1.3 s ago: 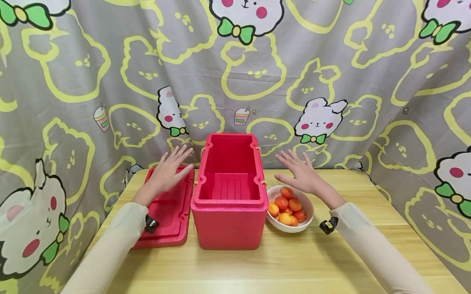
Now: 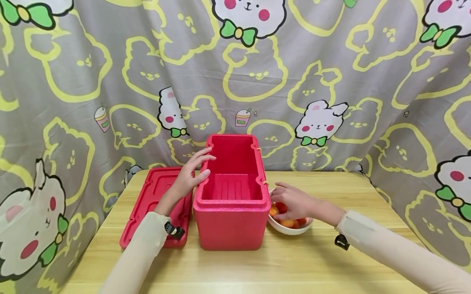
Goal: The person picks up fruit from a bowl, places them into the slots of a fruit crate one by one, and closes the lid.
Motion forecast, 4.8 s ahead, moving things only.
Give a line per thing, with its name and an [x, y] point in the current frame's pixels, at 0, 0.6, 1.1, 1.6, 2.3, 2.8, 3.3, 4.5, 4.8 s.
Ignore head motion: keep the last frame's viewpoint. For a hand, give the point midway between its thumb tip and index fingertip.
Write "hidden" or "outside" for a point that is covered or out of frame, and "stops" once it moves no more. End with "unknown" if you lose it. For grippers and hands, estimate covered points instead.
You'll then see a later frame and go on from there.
small orange fruit: [274, 211] [275, 210] [276, 200] [282, 171] [257, 145] [237, 155] [230, 170] [219, 191] [219, 191]
right hand: [271, 213] [274, 213] [276, 203] [283, 173] [256, 147] [236, 159] [229, 164] [257, 156] [275, 171]

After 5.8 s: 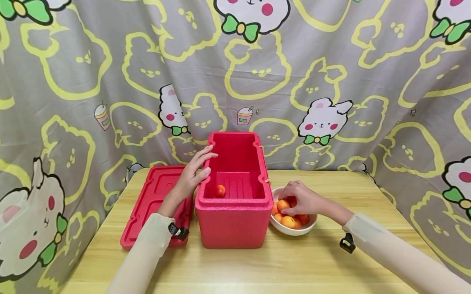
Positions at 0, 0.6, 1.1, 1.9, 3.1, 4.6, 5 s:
small orange fruit: [283, 205] [280, 188] [284, 170] [265, 144] [232, 191] hidden hidden
right hand: [280, 208] [280, 192] [283, 173] [263, 146] [235, 165] [286, 180] [295, 194]

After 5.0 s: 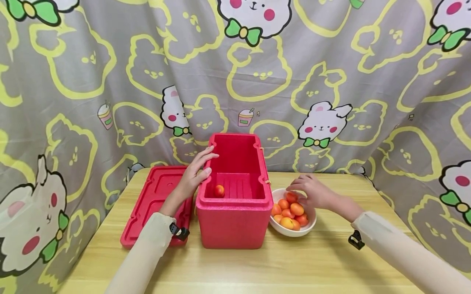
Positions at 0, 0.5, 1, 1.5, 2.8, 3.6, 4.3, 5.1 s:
small red-orange fruit: [291, 197] [289, 196] [284, 192] [282, 190] [278, 149] [250, 154] [241, 165] [235, 194]
right hand: [294, 196] [290, 198] [285, 195] [283, 193] [279, 151] [251, 156] [241, 166] [249, 161]

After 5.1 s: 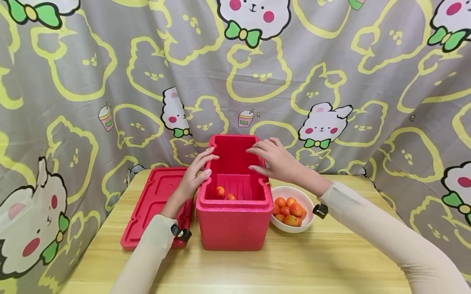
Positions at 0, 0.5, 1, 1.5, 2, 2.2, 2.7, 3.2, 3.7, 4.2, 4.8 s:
small orange fruit: [296, 209] [296, 209] [296, 209] [296, 209] [296, 208] [295, 205] [288, 199] [285, 188] [283, 173] [279, 157] [261, 151]
right hand: [249, 162] [273, 162] [282, 186] [285, 200] [295, 208] [293, 206] [287, 202] [284, 190] [282, 176] [280, 161] [261, 154]

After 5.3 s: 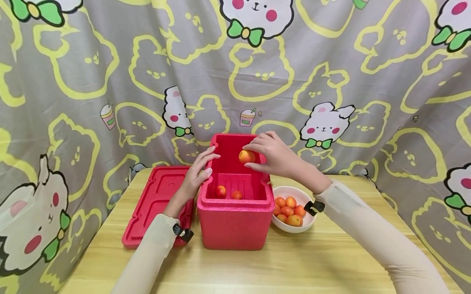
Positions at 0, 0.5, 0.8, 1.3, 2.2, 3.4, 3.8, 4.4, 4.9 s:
small orange fruit: [247, 157] [240, 167] [238, 169] [236, 193] stops
right hand: [245, 160] [239, 169] [238, 171] [242, 169] [272, 167] [280, 203] stops

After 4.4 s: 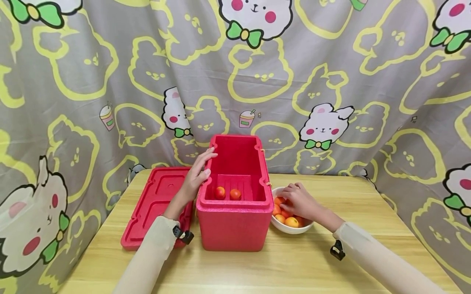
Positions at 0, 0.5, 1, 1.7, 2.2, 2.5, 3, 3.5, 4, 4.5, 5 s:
small orange fruit: [279, 201] [278, 200] [281, 194] [287, 175] [283, 159] [274, 152] [256, 152] [247, 158] [244, 163] [230, 177] [230, 177]
right hand: [280, 203] [280, 202] [283, 197] [290, 176] [286, 161] [277, 154] [259, 155] [249, 160] [246, 163] [248, 165] [268, 161]

